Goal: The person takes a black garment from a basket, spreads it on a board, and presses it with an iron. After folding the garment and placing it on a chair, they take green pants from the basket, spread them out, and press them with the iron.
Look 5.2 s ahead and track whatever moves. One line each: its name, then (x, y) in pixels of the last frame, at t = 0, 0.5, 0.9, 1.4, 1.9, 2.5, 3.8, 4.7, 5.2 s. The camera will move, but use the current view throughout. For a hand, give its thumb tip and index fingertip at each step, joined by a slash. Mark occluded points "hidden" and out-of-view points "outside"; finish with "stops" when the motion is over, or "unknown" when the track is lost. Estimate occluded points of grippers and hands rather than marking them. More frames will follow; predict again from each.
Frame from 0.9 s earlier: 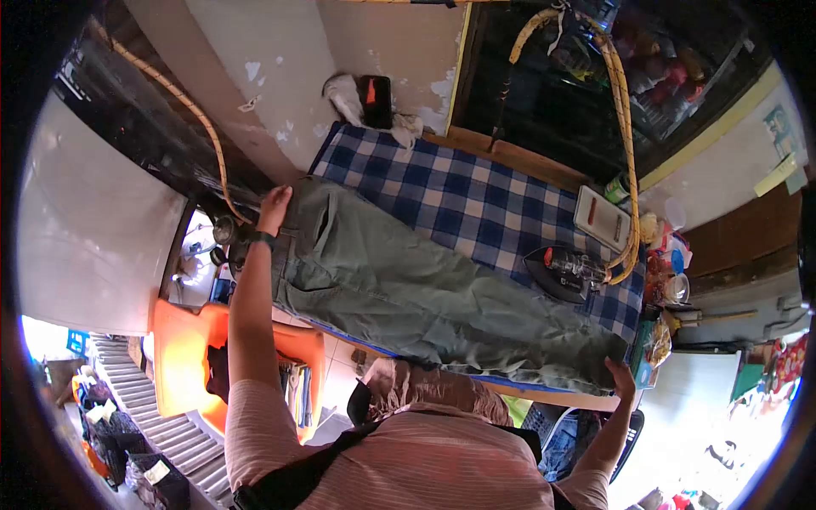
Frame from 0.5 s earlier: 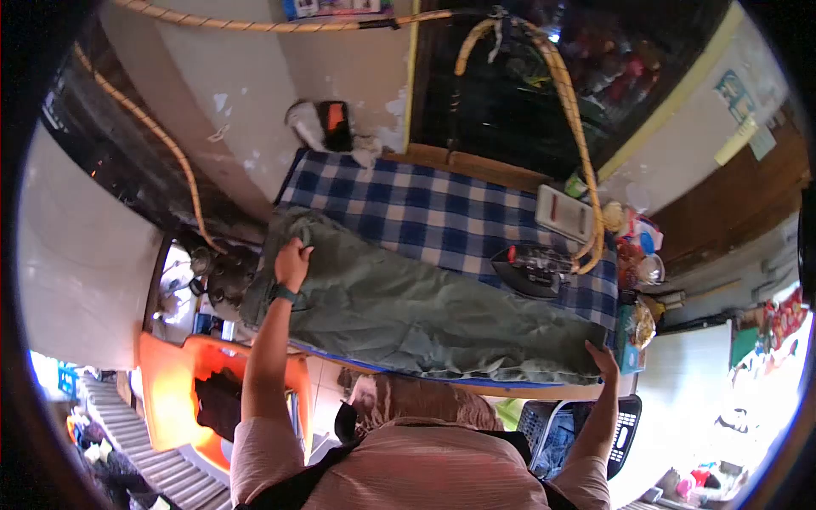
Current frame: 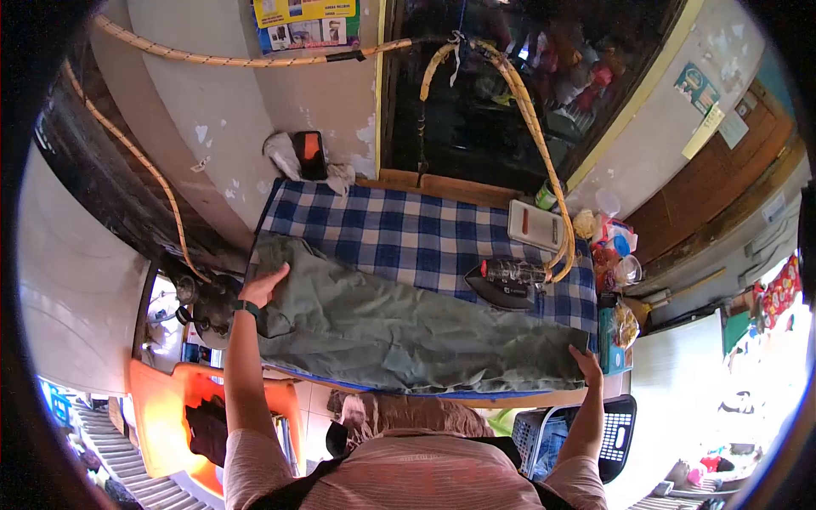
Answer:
green pants: (408, 334) (411, 334) (408, 338) (415, 341) (435, 344) (442, 344) (406, 344) (358, 325) (357, 310)
black steam iron: (504, 283) (504, 283) (504, 283) (504, 283) (504, 283) (504, 283) (496, 275) (391, 367) (339, 369)
left hand: (286, 264)/(287, 271) (300, 265)/(304, 276) (254, 291)/(240, 299) (227, 307)/(222, 312) (398, 305)/(399, 291) (416, 285)/(412, 283) (363, 399)/(340, 392) (250, 338)/(238, 345) (263, 276)/(251, 277)
right hand: (570, 346)/(570, 344) (568, 351)/(571, 348) (575, 353)/(575, 353) (584, 347)/(584, 346) (581, 334)/(582, 346) (587, 338)/(596, 335) (499, 270)/(500, 257) (384, 375)/(380, 345) (336, 374)/(333, 337)

